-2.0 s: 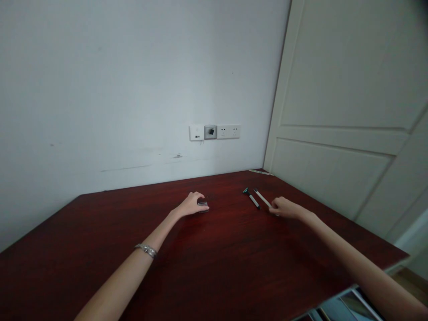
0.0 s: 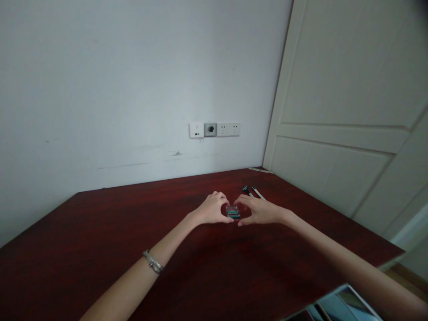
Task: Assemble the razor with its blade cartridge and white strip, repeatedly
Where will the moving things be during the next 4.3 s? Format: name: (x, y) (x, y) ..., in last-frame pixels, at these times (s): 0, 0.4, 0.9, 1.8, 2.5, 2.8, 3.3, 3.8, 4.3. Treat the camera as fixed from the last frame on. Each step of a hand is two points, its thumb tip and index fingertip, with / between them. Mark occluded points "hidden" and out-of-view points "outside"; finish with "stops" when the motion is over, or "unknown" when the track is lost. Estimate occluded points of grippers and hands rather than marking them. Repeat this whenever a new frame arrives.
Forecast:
clear blade cartridge pack: (233, 212) (240, 209) (252, 203) (267, 196) stops
left hand: (233, 222)/(230, 209) (237, 221)/(232, 204) (217, 209)/(214, 201) (200, 205)/(197, 200) (170, 204)/(167, 202) stops
right hand: (241, 226)/(235, 208) (248, 217)/(243, 204) unknown

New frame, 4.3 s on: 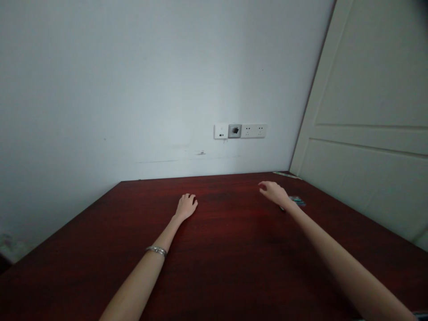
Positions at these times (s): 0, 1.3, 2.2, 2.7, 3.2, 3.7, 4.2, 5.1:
black and gray razor handle: hidden (269, 192) (224, 192) (214, 195) (202, 200) (196, 211) (199, 213) (199, 213)
green and black razor head: hidden (263, 183) (218, 180) (211, 181) (200, 186) (197, 196) (200, 200) (200, 200)
left hand: (196, 200)/(195, 197) (196, 200)/(195, 197) (224, 187)/(224, 190) (214, 188)/(213, 191) (205, 193)/(201, 199) (199, 203)/(196, 208) (201, 208)/(198, 210) (201, 208)/(197, 209)
right hand: (261, 190)/(258, 187) (269, 194)/(270, 194) (226, 195)/(224, 196) (215, 204)/(220, 211) (202, 209)/(206, 214) (199, 212)/(204, 221) (228, 208)/(236, 221) (292, 205)/(295, 209)

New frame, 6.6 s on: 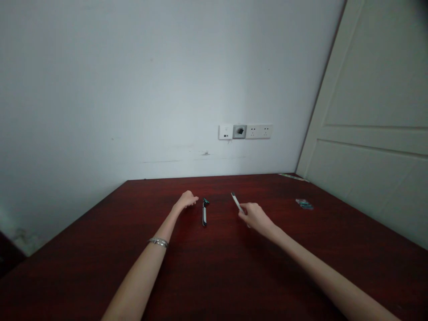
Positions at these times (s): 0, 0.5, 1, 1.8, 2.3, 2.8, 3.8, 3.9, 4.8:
white toothbrush: (240, 209) (220, 216) (219, 217) stops
clear blade cartridge pack: (304, 204) (304, 204) (304, 204) (304, 202) (304, 202) (268, 198) (229, 211) stops
right hand: (242, 211)/(242, 217) (221, 221)/(221, 222) (217, 221)/(219, 221) (288, 197)/(294, 191) (301, 204)/(309, 198) (267, 201)/(271, 194) (225, 214)/(231, 206) (225, 214)/(231, 206) (233, 207)/(232, 199)

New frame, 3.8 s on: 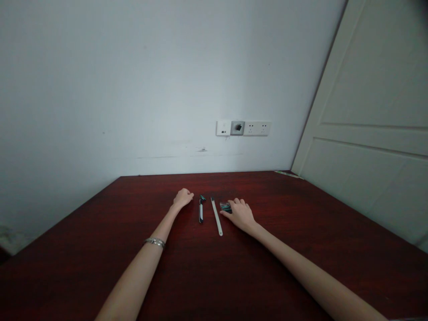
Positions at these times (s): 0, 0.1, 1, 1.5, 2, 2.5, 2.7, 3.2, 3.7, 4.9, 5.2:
black and gray razor handle: (201, 210) (201, 210) (201, 210) (201, 210) (201, 210) (201, 210) (201, 210) (201, 210) (201, 212) (210, 194) (212, 194)
green and black razor head: (203, 198) (203, 198) (203, 198) (203, 198) (203, 198) (203, 198) (203, 198) (203, 198) (202, 199) (210, 177) (210, 178)
left hand: (193, 195)/(192, 200) (193, 195)/(192, 200) (192, 195)/(191, 199) (193, 197)/(192, 200) (194, 198)/(193, 201) (194, 196)/(192, 200) (196, 198)/(191, 203) (205, 206)/(196, 209) (205, 207)/(197, 209) (215, 185)/(209, 193) (216, 186)/(210, 194)
right hand: (222, 211)/(228, 203) (221, 211)/(228, 203) (230, 204)/(229, 196) (242, 199)/(239, 195) (242, 199)/(240, 195) (242, 199)/(240, 196) (242, 199)/(240, 196) (242, 200)/(240, 197) (242, 200)/(240, 197) (212, 196)/(208, 198) (212, 198)/(209, 197)

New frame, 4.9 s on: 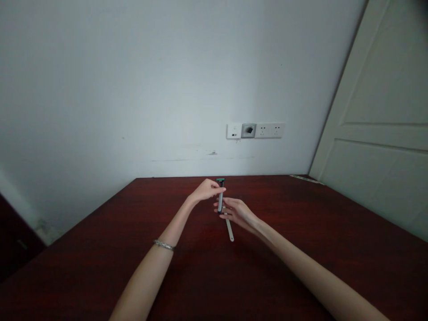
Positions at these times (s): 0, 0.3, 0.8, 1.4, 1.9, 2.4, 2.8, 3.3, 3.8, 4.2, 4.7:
black and gray razor handle: (221, 198) (223, 198) (226, 197) (224, 199) (231, 202) (230, 202) (228, 206) (228, 212) stops
green and black razor head: (221, 180) (220, 182) (223, 181) (224, 183) (226, 184) (230, 184) (225, 188) (224, 194) (223, 195) stops
left hand: (226, 189)/(220, 196) (226, 190)/(220, 197) (226, 192)/(223, 197) (226, 193)/(224, 197) (226, 194)/(224, 197) (216, 183)/(217, 190) (213, 179)/(222, 183) (220, 182)/(231, 187) (221, 186)/(230, 188) stops
right hand: (223, 200)/(218, 202) (223, 201)/(220, 200) (224, 201)/(226, 198) (227, 195)/(225, 199) (234, 189)/(226, 198) (228, 191)/(226, 196) (227, 193)/(224, 201) (225, 197)/(222, 207) (223, 196)/(224, 207) stops

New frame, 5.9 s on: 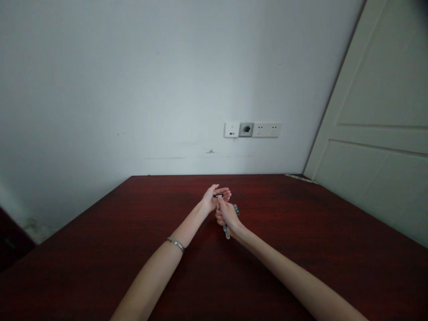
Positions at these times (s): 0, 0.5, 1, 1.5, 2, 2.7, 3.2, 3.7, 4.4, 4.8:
black and gray razor handle: (222, 213) (222, 213) (226, 210) (228, 208) (228, 209) (221, 188) (221, 190) (217, 189) stops
white toothbrush: (227, 235) (227, 235) (227, 235) (227, 235) (227, 235) (227, 235) (227, 235) (227, 235) (223, 221) (222, 220)
green and black razor head: (217, 196) (215, 201) (210, 198) (205, 203) stops
left hand: (219, 187)/(227, 187) (218, 187)/(227, 188) (212, 186)/(219, 189) (209, 188)/(214, 195) (209, 188)/(211, 194) (212, 199)/(216, 198) (222, 198)/(224, 196) (221, 193)/(221, 195) stops
right hand: (217, 195)/(220, 207) (217, 195)/(220, 207) (223, 193)/(222, 205) (225, 192)/(223, 204) (225, 193)/(222, 204) (222, 181)/(221, 180) (221, 184)/(222, 184) (228, 183)/(228, 181) (222, 214)/(223, 210) (222, 217)/(220, 211)

